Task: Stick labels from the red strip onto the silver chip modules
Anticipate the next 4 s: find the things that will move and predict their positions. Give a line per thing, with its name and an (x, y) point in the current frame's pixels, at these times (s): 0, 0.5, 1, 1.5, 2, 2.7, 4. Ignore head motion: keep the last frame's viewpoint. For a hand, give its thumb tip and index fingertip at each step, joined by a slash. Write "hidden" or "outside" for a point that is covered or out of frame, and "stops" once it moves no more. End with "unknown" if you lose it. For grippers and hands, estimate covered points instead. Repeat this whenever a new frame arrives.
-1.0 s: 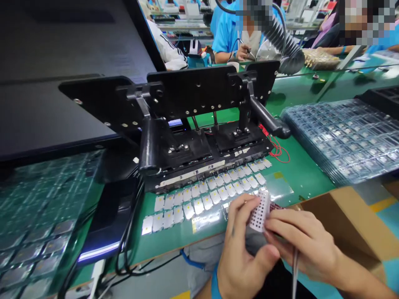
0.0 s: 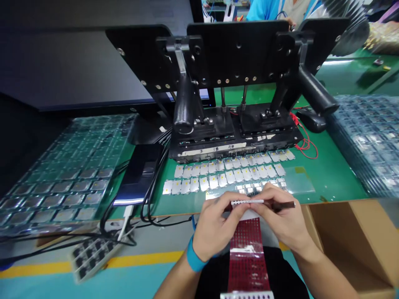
red label strip with white ends: (247, 249) (229, 251) (229, 250) (228, 251) (228, 252) (228, 244) (224, 247)
long metal tweezers: (279, 206) (306, 179) (278, 188) (279, 191) (280, 193) (272, 168) (270, 175)
left hand: (245, 202)/(250, 203) (235, 210)/(240, 206) (237, 207)/(241, 208) (239, 208)/(242, 209) (239, 209)/(242, 209) (242, 216)/(244, 209) (244, 214)/(244, 209)
right hand: (249, 203)/(249, 206) (292, 187)/(285, 175) (266, 194)/(272, 191) (261, 197)/(269, 197) (260, 197)/(269, 199) (252, 171)/(260, 174) (249, 180)/(257, 179)

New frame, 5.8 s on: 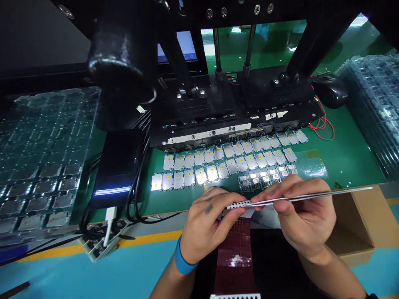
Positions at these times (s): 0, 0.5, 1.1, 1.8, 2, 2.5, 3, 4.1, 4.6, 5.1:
red label strip with white ends: (236, 251) (236, 243) (240, 246) (240, 246) (240, 247) (240, 247) (245, 251) (250, 226) (250, 243) (252, 245)
long metal tweezers: (310, 196) (311, 162) (291, 153) (293, 159) (295, 166) (297, 164) (328, 206) (337, 160) (305, 153) (306, 152)
left hand: (243, 207)/(246, 201) (255, 216)/(254, 206) (257, 208)/(253, 203) (258, 208)/(253, 203) (258, 208)/(253, 203) (258, 209)/(254, 203) (248, 206)/(250, 202) (258, 216)/(260, 210) (267, 207)/(263, 202) (266, 208)/(263, 204)
right hand: (273, 204)/(288, 199) (282, 164)/(292, 168) (267, 158)/(276, 160) (265, 166)/(275, 166) (265, 172)/(273, 170) (267, 169)/(277, 169) (290, 215)/(307, 207) (297, 161)/(311, 165) (278, 158)/(289, 160) (277, 159)/(288, 160)

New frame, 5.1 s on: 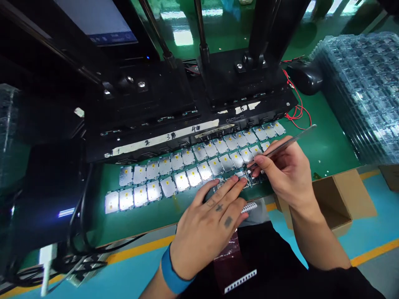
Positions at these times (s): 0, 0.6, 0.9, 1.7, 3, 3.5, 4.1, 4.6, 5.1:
red label strip with white ends: (232, 256) (233, 254) (232, 254) (228, 254) (226, 272) (236, 254) (243, 247) stops
long metal tweezers: (282, 146) (288, 159) (289, 159) (337, 210) (325, 219) (313, 150) (294, 144) (296, 146) (301, 160)
left hand: (246, 211)/(244, 206) (246, 211)/(244, 205) (246, 210)/(244, 205) (245, 213)/(243, 204) (231, 218)/(236, 211) (252, 215)/(252, 207) (258, 210)/(253, 203) stops
right hand: (252, 157)/(264, 157) (254, 168)/(261, 167) (256, 168)/(264, 166) (287, 213)/(310, 203) (276, 225)/(297, 218) (279, 156)/(292, 158) (266, 150)/(277, 152) (265, 154)/(278, 156) (266, 166)/(275, 164)

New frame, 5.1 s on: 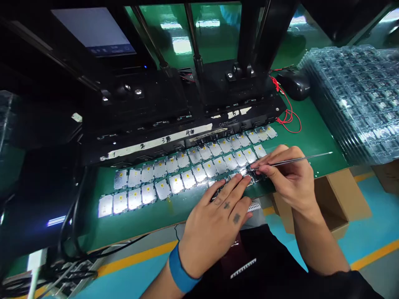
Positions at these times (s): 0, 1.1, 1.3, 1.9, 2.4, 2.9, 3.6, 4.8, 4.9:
red label strip with white ends: (238, 252) (223, 265) (224, 266) (226, 263) (247, 251) (250, 251) (250, 253) (247, 246) (248, 245)
long metal tweezers: (290, 161) (318, 208) (319, 207) (324, 205) (299, 143) (295, 143) (295, 145) (345, 169) (342, 187)
left hand: (250, 211)/(247, 202) (235, 217)/(240, 209) (234, 218)/(239, 210) (234, 214)/(239, 208) (263, 208)/(258, 202) (262, 206)/(258, 201) (261, 205)/(258, 199) (260, 212)/(262, 206) (253, 212)/(259, 205)
right hand: (258, 167)/(266, 165) (286, 215)/(301, 206) (284, 216)/(297, 207) (293, 212)/(306, 204) (272, 147)/(283, 150) (268, 148)/(279, 151) (268, 151)/(278, 152) (312, 176)/(321, 174) (324, 193)/(329, 186)

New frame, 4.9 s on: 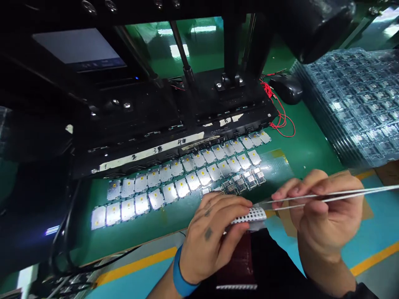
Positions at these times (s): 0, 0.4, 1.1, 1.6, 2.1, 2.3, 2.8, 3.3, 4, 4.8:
red label strip with white ends: (239, 257) (224, 268) (220, 269) (233, 264) (252, 252) (254, 254) (254, 255) (253, 256) (258, 289) (305, 108)
long metal tweezers: (329, 196) (325, 208) (324, 214) (338, 181) (301, 150) (300, 150) (300, 153) (308, 162) (320, 192) (338, 84)
left hand: (245, 221)/(251, 214) (232, 218)/(239, 213) (231, 217)/(238, 213) (243, 224)/(249, 223) (268, 214)/(263, 208) (267, 214)/(262, 207) (267, 212)/(263, 205) (267, 212)/(262, 204) (253, 234)/(260, 226) (182, 245)/(184, 225)
right hand: (312, 203)/(317, 195) (299, 216)/(309, 207) (285, 217)/(304, 211) (299, 175)/(313, 178) (275, 151)/(286, 153) (274, 150)/(285, 153) (273, 157)/(284, 158) (277, 163)/(287, 163) (307, 205)/(294, 203) (315, 99)/(331, 104)

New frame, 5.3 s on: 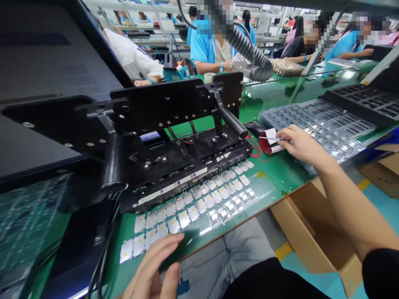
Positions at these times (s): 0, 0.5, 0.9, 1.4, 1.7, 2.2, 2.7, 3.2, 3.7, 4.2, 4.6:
long metal tweezers: (276, 139) (268, 149) (266, 152) stops
silver chip module: (214, 218) (214, 218) (213, 219) (216, 217) (213, 227) (213, 218) hidden hidden hidden hidden hidden
right hand: (278, 142)/(275, 139) (274, 153)/(273, 151) (256, 197)/(249, 193) (263, 201)/(253, 200) (258, 188)/(251, 191) (257, 198)/(252, 197) (251, 204)/(242, 199) (248, 194)/(243, 196) (248, 201)/(243, 199) (247, 202)/(242, 199) (243, 207)/(235, 203)

